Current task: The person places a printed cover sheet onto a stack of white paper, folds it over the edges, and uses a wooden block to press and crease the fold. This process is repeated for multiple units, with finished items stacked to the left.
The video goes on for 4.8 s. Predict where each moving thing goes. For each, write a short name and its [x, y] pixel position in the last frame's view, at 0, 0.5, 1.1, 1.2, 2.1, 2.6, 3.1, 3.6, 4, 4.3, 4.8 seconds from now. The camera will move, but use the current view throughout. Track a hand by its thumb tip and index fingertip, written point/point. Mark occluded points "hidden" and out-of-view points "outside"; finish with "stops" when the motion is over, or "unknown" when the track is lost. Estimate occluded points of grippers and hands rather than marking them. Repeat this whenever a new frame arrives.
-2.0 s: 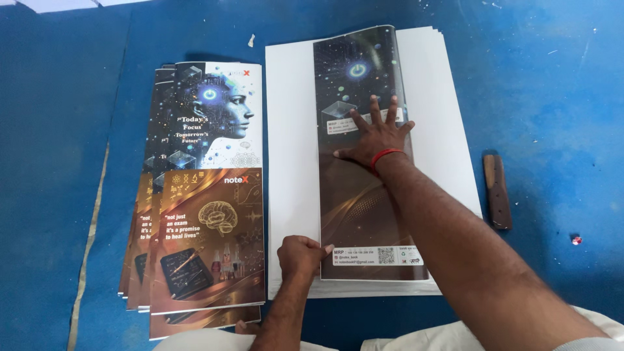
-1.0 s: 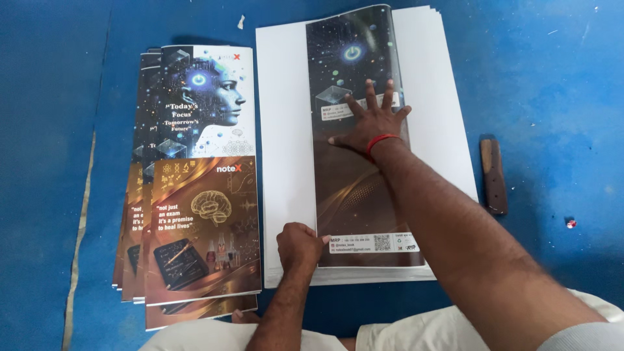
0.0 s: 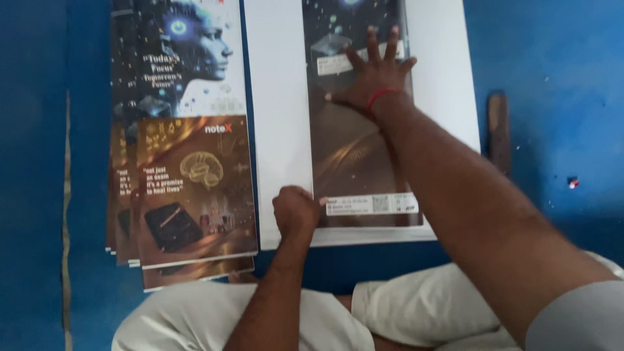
dark wooden block: [499, 135] [499, 135] [499, 135] [499, 135] [499, 135] [499, 135] [499, 135] [499, 135] [499, 135] [499, 135] [451, 83]
left hand: [326, 201]/[312, 204] [326, 199]/[313, 201] [325, 200]/[313, 204] [325, 200]/[314, 204] [324, 226]/[318, 228] [323, 142]/[321, 128] [333, 117]/[333, 83] [336, 118]/[338, 89] [356, 109]/[347, 86] [363, 107]/[355, 83] [360, 105]/[353, 81]
right hand: [329, 102]/[349, 45] [329, 100]/[348, 40] [328, 101]/[348, 42] [328, 101]/[348, 43] [331, 100]/[350, 41] [333, 101]/[353, 44] [335, 92]/[351, 43] [364, 97]/[377, 57] [368, 100]/[384, 55] [458, 93]/[474, 69] [460, 90]/[453, 85]

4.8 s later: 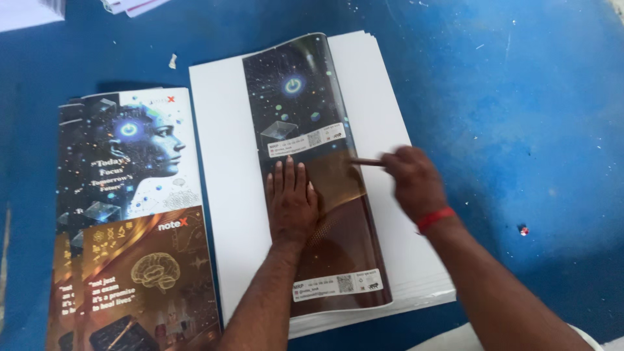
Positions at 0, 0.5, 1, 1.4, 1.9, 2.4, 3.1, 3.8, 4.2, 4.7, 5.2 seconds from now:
printed glossy cover sheet: [312, 172] [309, 168] [315, 170] [317, 171] [317, 171] [320, 173] [292, 186] stops
dark wooden block: [382, 163] [339, 155] [353, 181] [364, 219] [371, 269] [380, 302] [365, 284] [355, 211] [344, 176] [335, 157] [330, 143]
left hand: [308, 186]/[299, 165] [309, 187]/[301, 165] [310, 189]/[303, 166] [312, 189]/[306, 168] [312, 188]/[306, 167] [314, 188]/[308, 168] [289, 205]/[283, 182] [287, 211]/[281, 188] stops
right hand: [392, 166]/[385, 162] [340, 164]/[332, 149] [357, 187]/[346, 174] [367, 224]/[355, 214] [377, 281]/[362, 263] [381, 301]/[371, 296] [377, 292]/[360, 278] [355, 213]/[354, 208] [346, 180]/[343, 173] [338, 160]/[335, 154] [333, 146]/[332, 143]

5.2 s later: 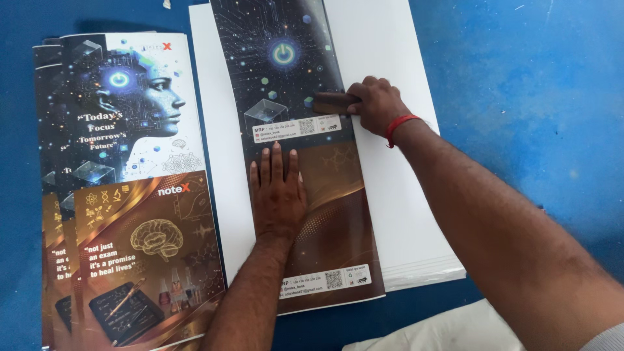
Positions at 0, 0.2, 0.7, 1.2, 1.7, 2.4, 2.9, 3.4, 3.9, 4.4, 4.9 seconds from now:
dark wooden block: [349, 102] [348, 99] [344, 91] [342, 84] [340, 76] [336, 66] [333, 53] [324, 41] hidden hidden hidden
right hand: [351, 105]/[350, 101] [350, 101]/[347, 95] [347, 92]/[345, 87] [345, 86]/[344, 80] [342, 78]/[343, 72] [340, 66]/[341, 61] [337, 55]/[340, 55] [339, 43]/[340, 50] [361, 52]/[359, 53] [380, 48]/[378, 48] [354, 22]/[351, 22]

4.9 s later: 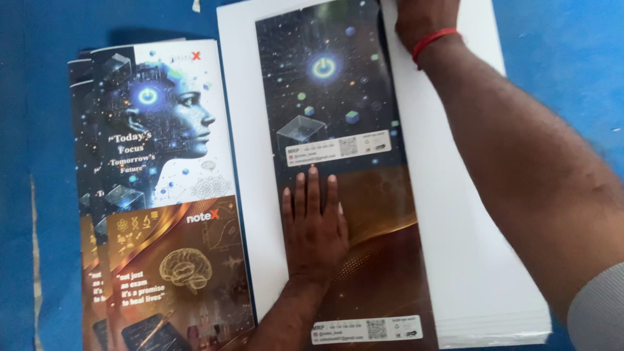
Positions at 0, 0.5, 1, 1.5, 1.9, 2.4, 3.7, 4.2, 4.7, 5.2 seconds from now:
printed glossy cover sheet: [341, 174] [340, 176] [344, 178] [342, 184] [338, 187] [339, 194] [346, 204] [344, 211] [285, 200] [178, 239]
dark wooden block: hidden [406, 2] [425, 22] [437, 84] [440, 133] [454, 209] outside outside stops
left hand: [338, 209]/[330, 177] [336, 211]/[328, 178] [336, 209]/[328, 176] [334, 205]/[326, 175] [335, 204]/[327, 174] [333, 201]/[327, 172] [385, 234]/[370, 202] [399, 247]/[375, 215] [316, 198]/[311, 190] [153, 212]/[135, 209]
right hand: [412, 7]/[408, 7] [410, 7]/outside [418, 25]/[387, 9] [411, 68]/[389, 61] [430, 97]/[397, 90] [449, 147]/[409, 143] [518, 265]/[497, 228] [398, 269]/[419, 241] [339, 320]/[331, 277] [462, 253]/[505, 216]

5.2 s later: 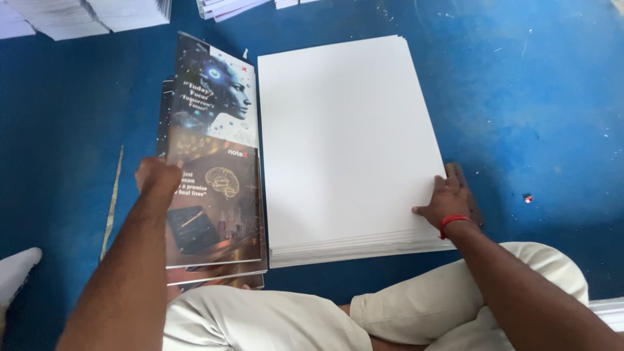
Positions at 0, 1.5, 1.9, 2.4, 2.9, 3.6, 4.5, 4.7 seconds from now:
printed glossy cover sheet: [349, 139] [360, 141] [354, 134] [349, 112] [364, 99] [347, 107] [345, 109] [346, 114]
left hand: [182, 164]/[166, 163] [281, 179]/[271, 166] [296, 171]/[283, 162] [323, 161]/[315, 156] [343, 125]/[340, 138] [322, 144]/[315, 159] [326, 150]/[322, 164] [308, 146]/[312, 154]
right hand: [414, 211]/[438, 179] [463, 176]/[470, 167] [450, 167]/[445, 119] [368, 191]/[363, 130] [348, 199]/[345, 162] [355, 146]/[377, 108] [335, 118]/[348, 71] [333, 124]/[346, 79]

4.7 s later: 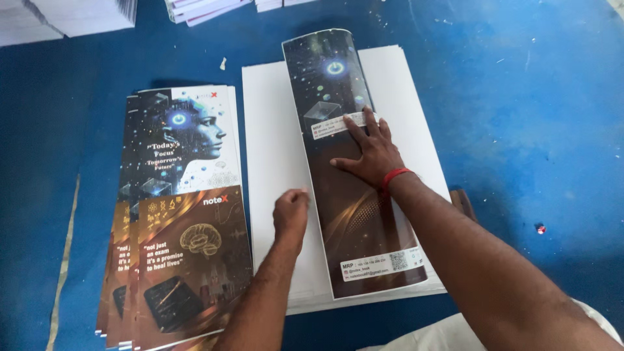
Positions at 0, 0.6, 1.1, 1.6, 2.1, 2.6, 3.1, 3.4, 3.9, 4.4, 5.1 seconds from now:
dark wooden block: [463, 206] [463, 206] [463, 206] [463, 206] [463, 206] [463, 206] [463, 206] [463, 206] [463, 206] [463, 206] [477, 212]
left hand: [306, 191]/[310, 197] [306, 228]/[300, 215] [307, 207]/[294, 196] [306, 207]/[292, 195] [308, 210]/[292, 197] [313, 208]/[303, 197] [314, 208]/[302, 199] [311, 209]/[302, 199] [313, 209]/[304, 199] [324, 181]/[317, 166] [331, 189]/[332, 164]
right hand: [333, 166]/[346, 117] [330, 170]/[343, 124] [327, 173]/[343, 127] [326, 175]/[341, 130] [327, 175]/[341, 133] [327, 175]/[342, 132] [327, 175]/[342, 133] [326, 175]/[342, 133] [324, 175]/[341, 132] [326, 173]/[341, 133] [472, 199]/[490, 202]

